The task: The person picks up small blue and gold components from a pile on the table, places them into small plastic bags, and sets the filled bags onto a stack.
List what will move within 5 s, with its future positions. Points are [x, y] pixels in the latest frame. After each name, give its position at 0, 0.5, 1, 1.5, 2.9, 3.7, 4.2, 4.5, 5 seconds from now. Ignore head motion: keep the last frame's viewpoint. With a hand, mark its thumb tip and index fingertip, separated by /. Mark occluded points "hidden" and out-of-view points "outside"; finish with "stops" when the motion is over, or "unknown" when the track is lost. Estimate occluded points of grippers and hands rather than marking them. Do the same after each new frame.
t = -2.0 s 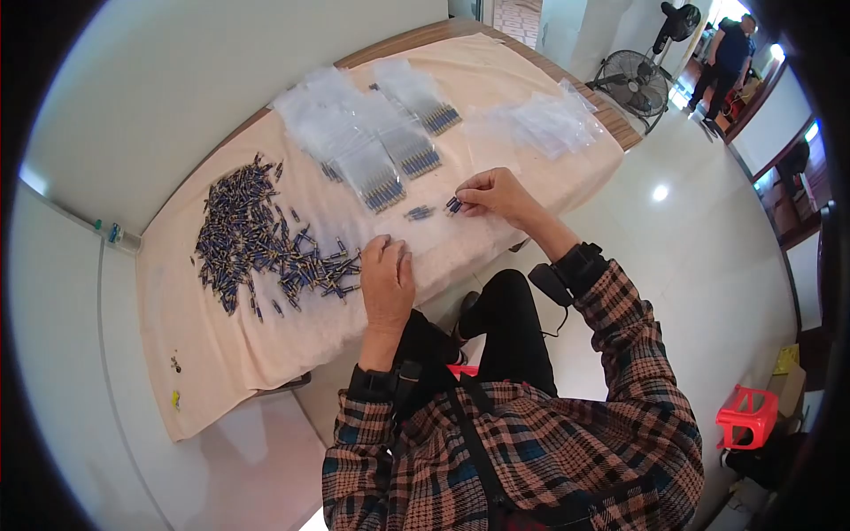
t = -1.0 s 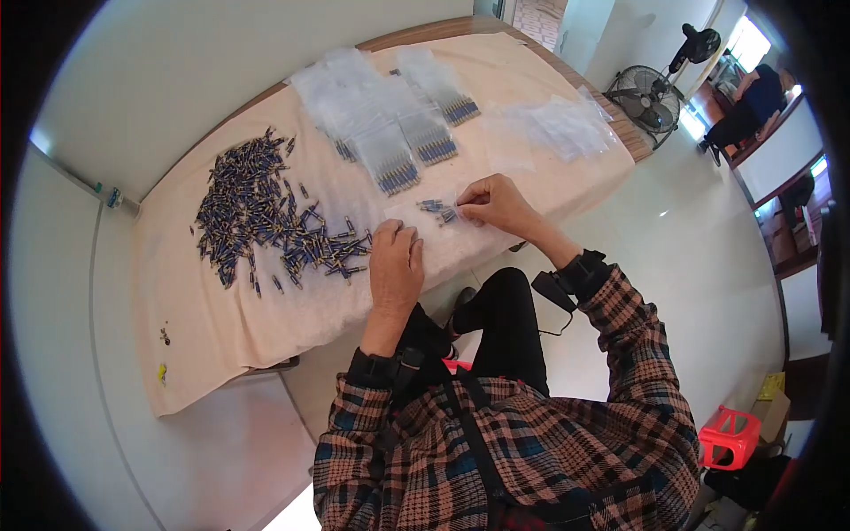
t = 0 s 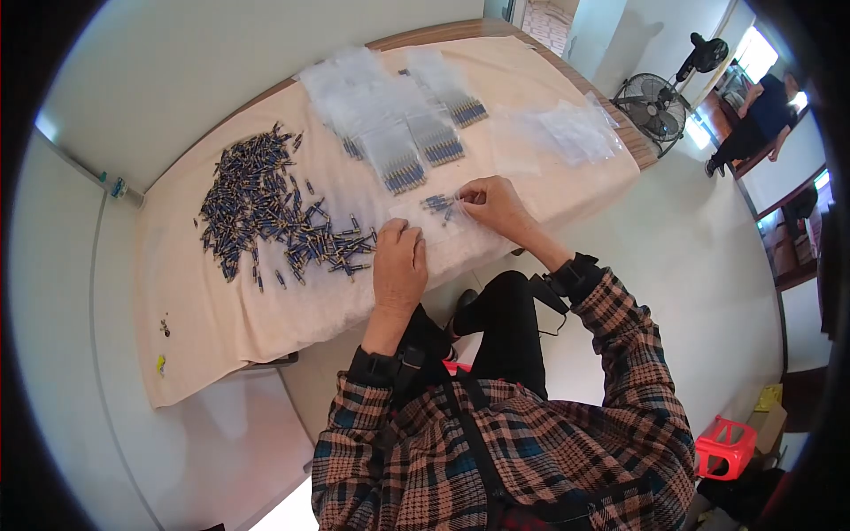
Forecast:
small bunch of blue and gold components: hidden hidden hidden hidden hidden [343, 243] [350, 238] [332, 235] [313, 249]
left hand: [421, 244]/[417, 232] [421, 244]/[417, 232] [419, 242]/[416, 232] [420, 245]/[431, 229] [434, 297]/[433, 277] [334, 259]/[327, 244] [345, 252]/[337, 238] [335, 243]/[333, 234] [310, 256]/[314, 247]
right hand: [460, 205]/[463, 201] [460, 207]/[463, 202] [467, 211]/[465, 205] [473, 206]/[469, 205] [358, 244]/[356, 226] [359, 247]/[358, 237] [358, 234]/[353, 220] [341, 242]/[333, 224] [362, 236]/[351, 228]

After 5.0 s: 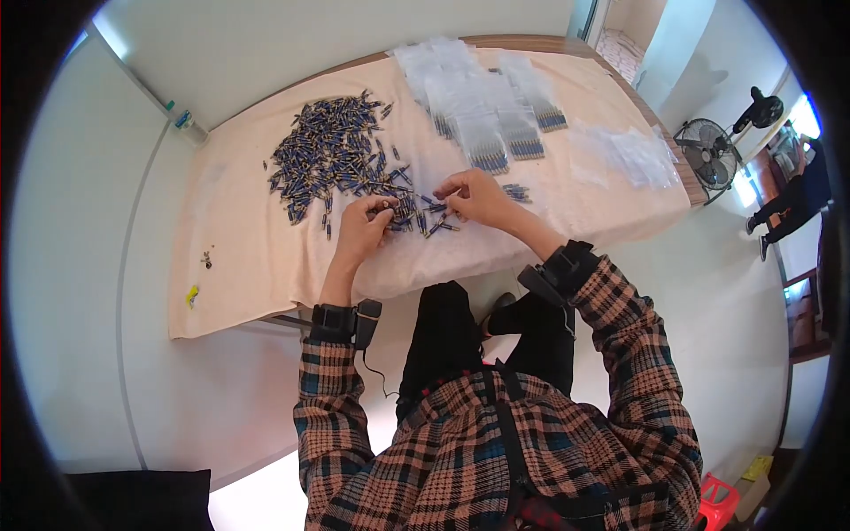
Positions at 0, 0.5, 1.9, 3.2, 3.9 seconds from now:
small bunch of blue and gold components: [394, 207] [401, 213] [423, 199] [431, 189] [484, 195]
left hand: [391, 213]/[396, 206] [393, 206]/[397, 199] [411, 199]/[411, 192] [413, 189]/[412, 186] [474, 195]/[477, 194]
right hand: [446, 205]/[436, 195] [421, 222]/[418, 208] [443, 197]/[440, 196] [436, 193]/[431, 187] [490, 195]/[485, 191]

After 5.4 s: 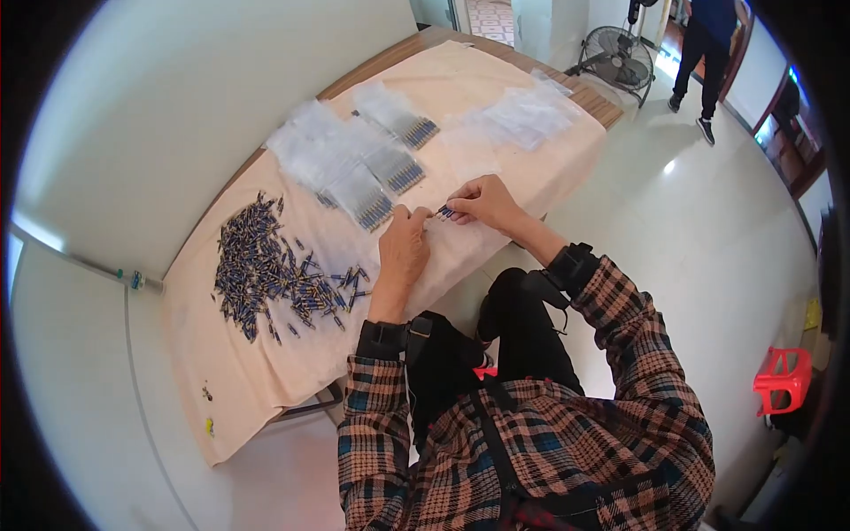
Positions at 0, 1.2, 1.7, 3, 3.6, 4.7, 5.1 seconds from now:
small clear plastic bag: [433, 223] [425, 229] [416, 226] [412, 231] [410, 234] [407, 244] [401, 252]
small bunch of blue and gold components: [446, 211] [435, 230] [430, 227] [418, 228] hidden hidden hidden
left hand: [416, 228]/[427, 214] [420, 236]/[421, 215] [413, 234]/[402, 216] [408, 236]/[404, 232] [395, 232]/[393, 218] [395, 235]/[392, 235] [398, 247]/[392, 245]
right hand: [450, 202]/[451, 205] [437, 224]/[437, 224] [434, 220]/[435, 219] [425, 225]/[431, 226] [428, 237]/[433, 221] [421, 231]/[425, 222] [415, 231]/[414, 224]

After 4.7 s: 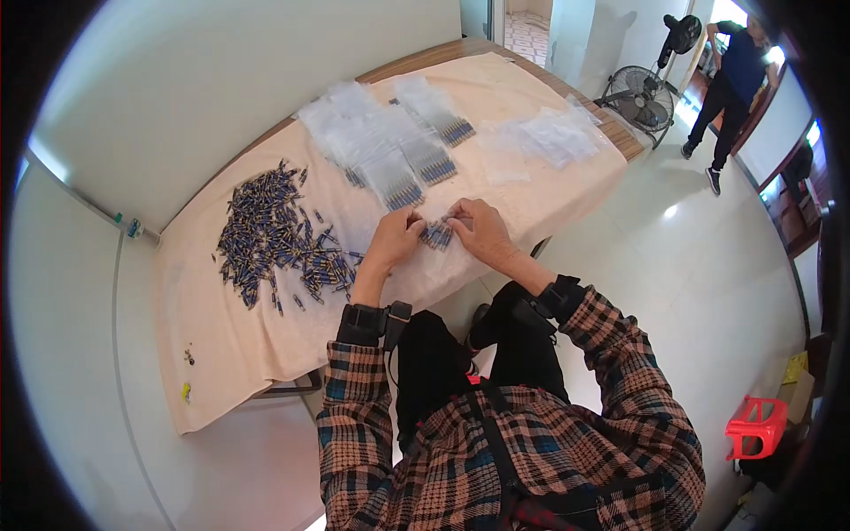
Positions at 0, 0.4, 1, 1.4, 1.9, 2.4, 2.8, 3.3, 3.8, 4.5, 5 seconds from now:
small clear plastic bag: [436, 232] [431, 238] [424, 248] [420, 253] [415, 252] [413, 249] [411, 247] [417, 248] [448, 220] [442, 115] [445, 118]
left hand: [423, 223]/[418, 222] [425, 234]/[417, 232] [421, 253]/[420, 246] [412, 259]/[411, 256] [424, 263]/[427, 259] [422, 259]/[423, 252] [412, 263]/[411, 252] [401, 264]/[404, 253] [414, 253]/[415, 243] [414, 283]/[414, 271] [411, 282]/[414, 272]
right hand: [450, 222]/[456, 215] [445, 221]/[445, 215] [430, 237]/[428, 232] [424, 245]/[418, 238] [428, 243]/[425, 224] [435, 261]/[438, 250] [430, 253]/[436, 248] [435, 243]/[436, 243] [464, 199]/[458, 206] [460, 107]/[460, 104] [512, 110]/[509, 102]

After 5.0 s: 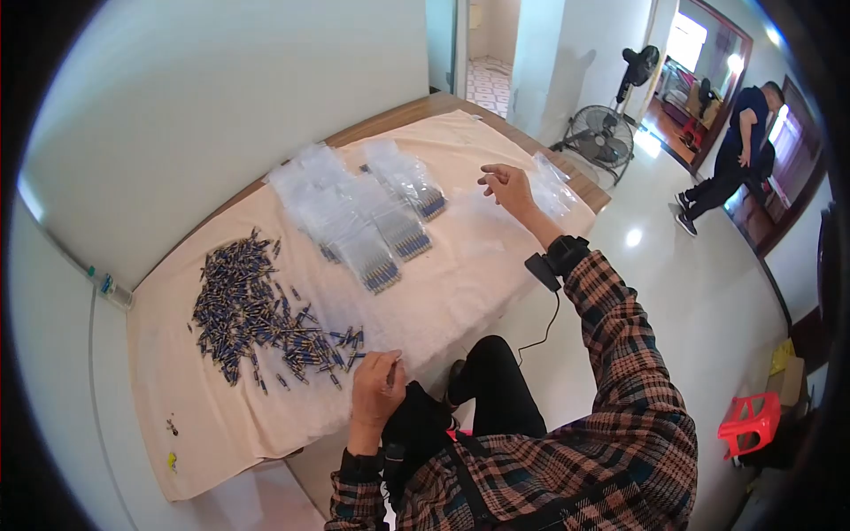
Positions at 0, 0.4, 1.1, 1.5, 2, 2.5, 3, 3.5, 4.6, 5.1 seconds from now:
small clear plastic bag: [477, 226] [477, 226] [447, 323] [384, 406] [381, 421] [382, 410] [392, 389] [389, 382] [414, 378] [406, 351]
left hand: [396, 362]/[398, 353] [397, 363]/[401, 355] [394, 380]/[397, 374] [394, 431]/[391, 424] [371, 420]/[373, 427] [387, 416]/[384, 431] [392, 407]/[389, 421] [391, 402]/[391, 413] [367, 386]/[376, 386] [364, 376]/[375, 377]
right hand: [484, 179]/[481, 169] [509, 241]/[507, 225] [461, 330]/[459, 331] [398, 416]/[412, 409] [397, 434]/[397, 424] [390, 409]/[383, 397] [396, 371]/[401, 365] [408, 376]/[400, 362] [416, 370]/[418, 371] [438, 332]/[431, 327]

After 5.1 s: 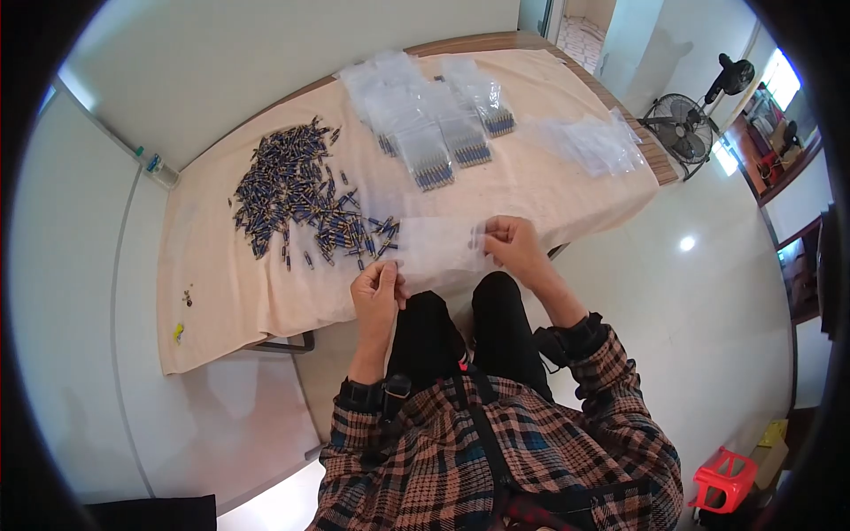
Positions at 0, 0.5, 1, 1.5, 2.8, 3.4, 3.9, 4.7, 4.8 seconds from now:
small clear plastic bag: [441, 247] [457, 215] [464, 207] stops
handful of blue and gold components: hidden hidden [352, 228] [342, 228] [329, 235] [350, 232] [336, 206] [355, 208] [355, 208]
left hand: [391, 264]/[402, 269] [398, 243]/[399, 229] [349, 230]/[348, 218] [335, 232]/[333, 220] [328, 249]/[314, 240] [347, 247]/[333, 223] [335, 222]/[329, 200] [381, 242]/[382, 217] [378, 247]/[383, 222]
right hand: [478, 238]/[473, 232] [492, 192]/[491, 194] [491, 196]/[489, 192] [497, 193]/[492, 173] [337, 237]/[331, 238] [355, 242]/[326, 219] [337, 218]/[315, 192] [409, 212]/[395, 200] [414, 218]/[400, 207]

